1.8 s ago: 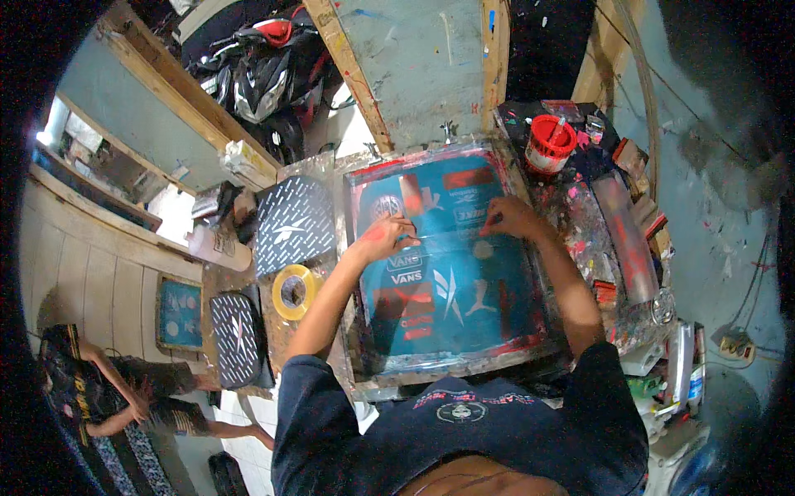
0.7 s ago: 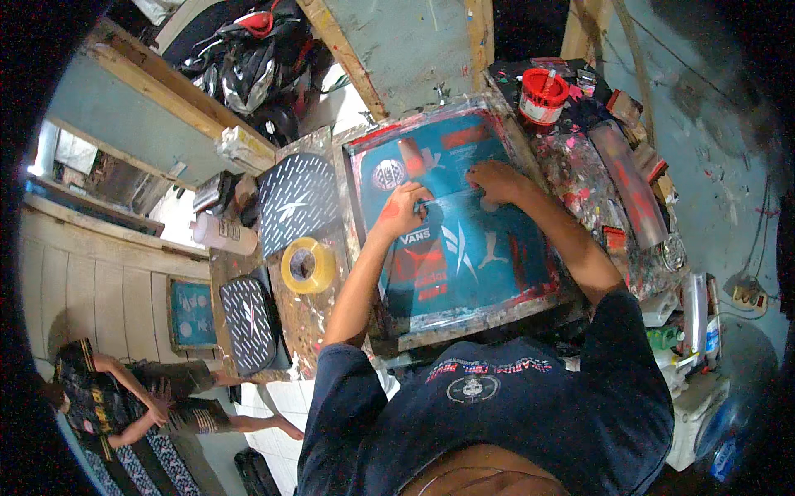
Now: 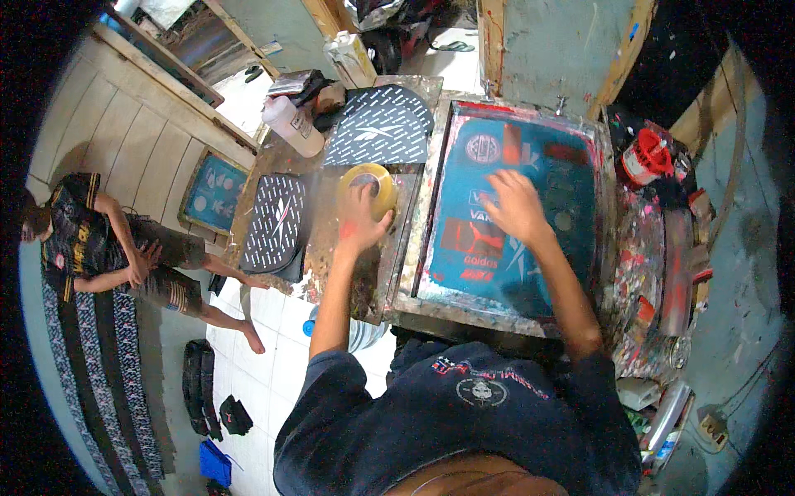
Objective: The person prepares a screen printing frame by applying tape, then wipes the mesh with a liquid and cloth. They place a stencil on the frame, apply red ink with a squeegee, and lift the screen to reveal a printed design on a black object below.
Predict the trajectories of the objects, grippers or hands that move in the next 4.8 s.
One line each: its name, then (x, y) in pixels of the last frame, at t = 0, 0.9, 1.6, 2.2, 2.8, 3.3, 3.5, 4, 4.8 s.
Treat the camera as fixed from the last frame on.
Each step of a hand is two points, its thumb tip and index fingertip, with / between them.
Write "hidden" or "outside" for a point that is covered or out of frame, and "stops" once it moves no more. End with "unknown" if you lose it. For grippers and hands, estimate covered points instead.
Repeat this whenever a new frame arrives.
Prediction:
roll of clear yellowish tape: (368, 192) (427, 298) (430, 312) (449, 319) (453, 312) (454, 301) (419, 272) (421, 267) (373, 187)
strip of clear tape: hidden hidden hidden hidden (498, 307) (510, 307) (517, 298) (547, 281) (590, 254)
left hand: (383, 206)/(372, 183) (439, 337)/(426, 318) (448, 351)/(436, 328) (440, 364)/(447, 338) (453, 355)/(444, 325) (462, 323)/(444, 293) (444, 277)/(409, 253) (410, 457)/(472, 326) (394, 209)/(400, 191)
right hand: (485, 198)/(490, 177) (439, 281)/(447, 265) (448, 293)/(459, 281) (484, 302)/(482, 294) (502, 327)/(510, 316) (532, 313)/(549, 305) (580, 314)/(600, 296) (706, 385)/(721, 373) (631, 249)/(635, 237)

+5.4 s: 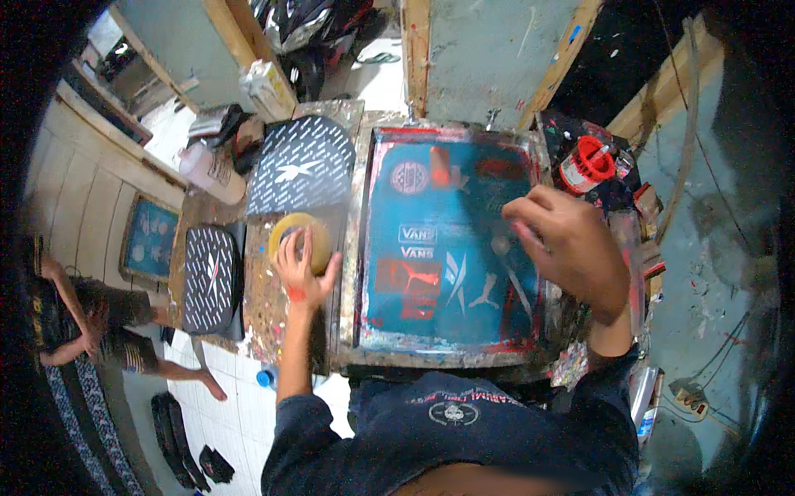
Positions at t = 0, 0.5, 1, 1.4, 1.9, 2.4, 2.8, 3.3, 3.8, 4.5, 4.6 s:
roll of clear yellowish tape: (299, 244) (298, 245) (298, 245) (298, 245) (298, 245) (298, 245) (298, 245) (298, 245) (298, 245) (296, 262) (301, 260)
strip of clear tape: (512, 270) (490, 222) (460, 206) (461, 228) (467, 229) (467, 231) (473, 228) (467, 222) (457, 222) hidden hidden
left hand: (338, 253)/(307, 227) (458, 245)/(458, 230) (424, 193)/(418, 193) (433, 214)/(421, 203) (434, 218)/(420, 219) (431, 216)/(418, 219) (437, 217)/(430, 199) (432, 227)/(443, 222) (395, 229)/(410, 216) (326, 283)/(308, 267) (329, 284)/(311, 268)
right hand: (521, 227)/(514, 212) (516, 200)/(515, 182) (497, 206)/(504, 196) (494, 222)/(511, 203) (501, 219)/(512, 215) (506, 225)/(511, 227) (512, 219)/(523, 212) (494, 229)/(496, 223) (517, 228)/(508, 222) (323, 249)/(320, 229) (326, 250)/(323, 231)

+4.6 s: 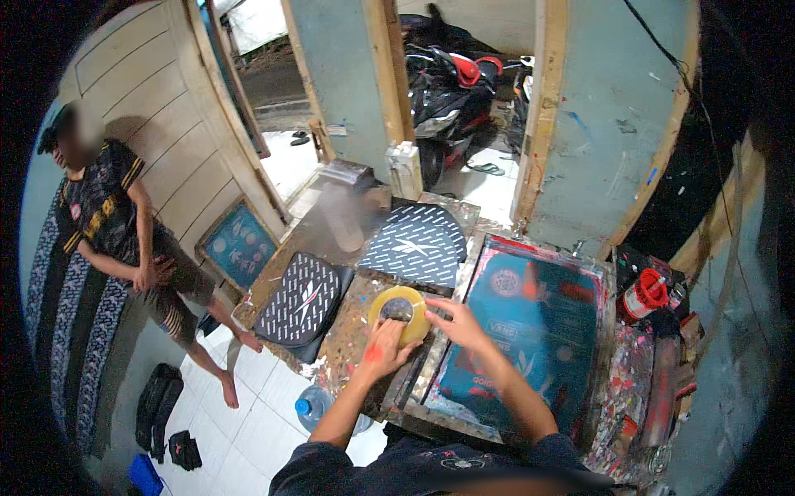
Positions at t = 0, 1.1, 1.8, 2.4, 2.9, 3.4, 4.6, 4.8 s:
roll of clear yellowish tape: (399, 315) (472, 395) (471, 379) (480, 405) (417, 327) (380, 325) stops
strip of clear tape: hidden hidden (513, 410) (534, 399) (548, 391) (536, 385) (522, 359) (523, 361)
left hand: (415, 343)/(406, 325) (472, 432)/(468, 410) (483, 420)/(474, 386) (487, 427)/(490, 425) (427, 347)/(417, 328) (400, 338)/(389, 329) (512, 363)/(507, 365) (512, 364)/(508, 366)
right hand: (424, 314)/(425, 300) (499, 411)/(505, 403) (521, 422)/(528, 413) (566, 493)/(566, 489) (558, 383)/(560, 383) (542, 369)/(541, 367) (531, 350)/(534, 351) (527, 354)/(530, 355)

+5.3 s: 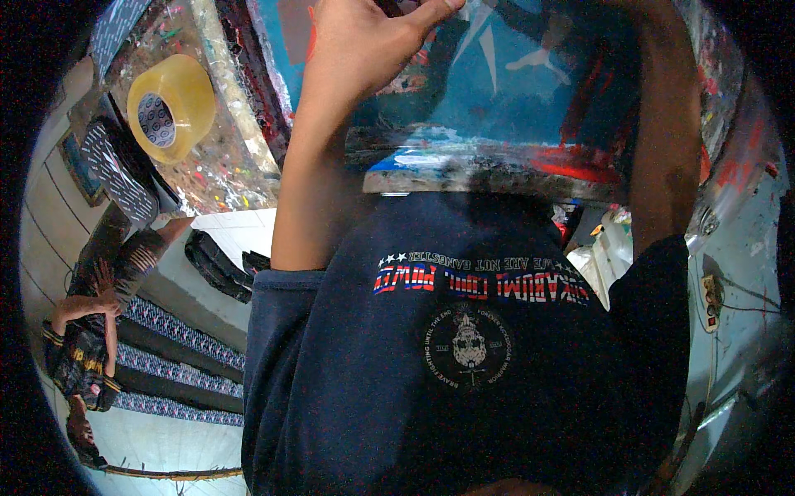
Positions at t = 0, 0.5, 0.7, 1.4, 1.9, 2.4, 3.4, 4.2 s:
left hand: outside/(444, 4) outside/(441, 0) outside outside outside (454, 2)/outside (447, 47)/outside (463, 73)/(489, 11)
right hand: outside outside outside outside outside outside outside (511, 35)/outside

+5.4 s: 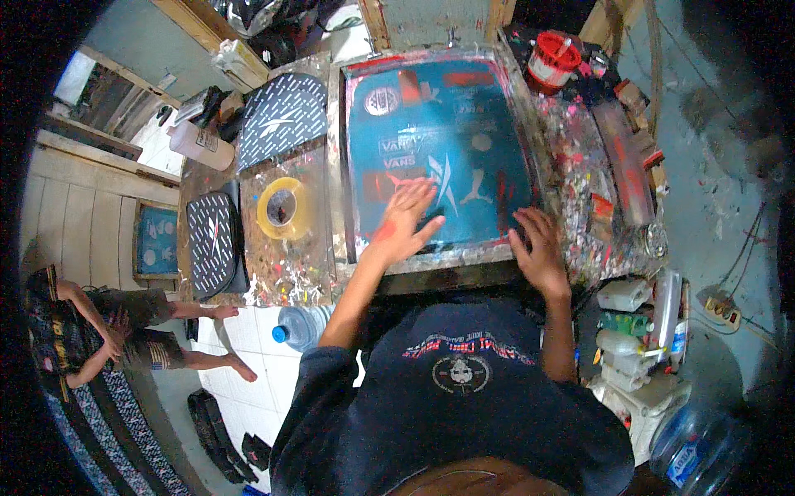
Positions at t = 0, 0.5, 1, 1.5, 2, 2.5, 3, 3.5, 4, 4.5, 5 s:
roll of clear yellowish tape: (286, 208) (286, 208) (275, 204) (271, 199) (264, 203) stops
black panel with white Reebok print: (281, 120) (281, 120) (281, 120) (280, 123) (298, 119) (301, 122) (277, 126) (215, 207) (233, 233) (231, 241) hidden
black panel with white and red Reebok print: (212, 242) (212, 242) (212, 242) (212, 242) (232, 241) (236, 242) (238, 240) (241, 266) (252, 287) (262, 290) (275, 294)
left hand: (434, 217)/(426, 184) (311, 220)/(292, 209) (307, 219)/(290, 204) (307, 215)/(285, 201) (204, 262)/(193, 271) (208, 259)/(205, 270) (216, 264)/(208, 260) (207, 263)/(222, 261) (227, 260)/(224, 261) (240, 295)/(243, 277) (270, 351)/(278, 325)
right hand: (513, 234)/(520, 213) outside/(523, 482) (568, 450)/(488, 444) (296, 123)/(297, 100) (295, 97)/(297, 83) (294, 102)/(298, 83) (273, 102)/(265, 97) (218, 187)/(217, 174) (229, 212)/(243, 194) (244, 221)/(204, 206) (253, 269)/(266, 256)

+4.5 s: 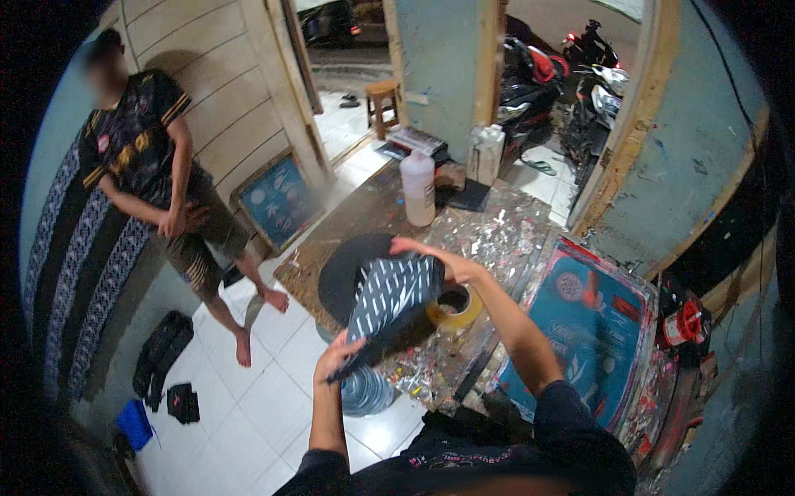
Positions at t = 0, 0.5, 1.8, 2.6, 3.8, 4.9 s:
roll of clear yellowish tape: (455, 305) (455, 305) (455, 305) (455, 305) (455, 305) (476, 222)
black panel with white and red Reebok print: (365, 346) (383, 364) (390, 344) (386, 313) (368, 293) (351, 277)
left hand: (354, 340)/(366, 326) (326, 394)/(351, 381) (364, 372)/(350, 364) (357, 343)/(343, 334) (342, 326)/(333, 327) (312, 306)/(310, 310)
right hand: (425, 299)/(397, 250) (402, 342)/(412, 336) (428, 355)/(437, 337) (437, 309)/(440, 293) (382, 256)/(401, 245) (461, 209)/(467, 207)

